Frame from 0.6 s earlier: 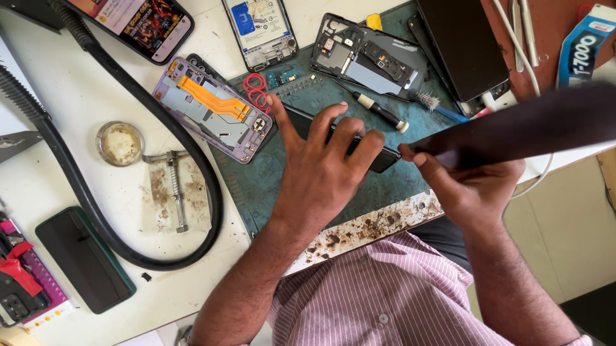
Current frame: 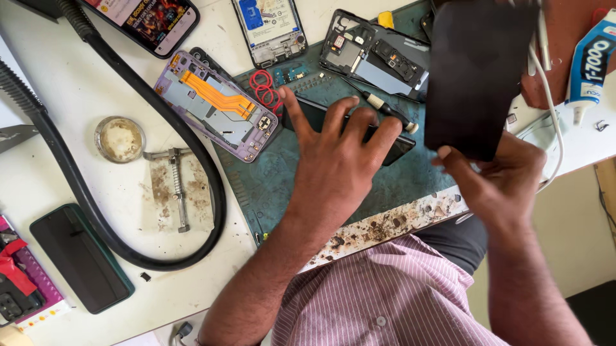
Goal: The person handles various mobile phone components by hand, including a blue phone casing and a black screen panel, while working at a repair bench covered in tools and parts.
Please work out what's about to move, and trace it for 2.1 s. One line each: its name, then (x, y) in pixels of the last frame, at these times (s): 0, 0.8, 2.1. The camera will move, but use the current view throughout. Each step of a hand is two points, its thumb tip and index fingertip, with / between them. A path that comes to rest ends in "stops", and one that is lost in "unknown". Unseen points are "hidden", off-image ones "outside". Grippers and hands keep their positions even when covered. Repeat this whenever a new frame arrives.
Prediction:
black screen panel: (478, 79) (406, 139) (406, 139)
white charging cable: (558, 135) (501, 166) (512, 171)
right hand: (448, 150)/(450, 143) (486, 138)/(491, 123) (467, 146)/(474, 144)

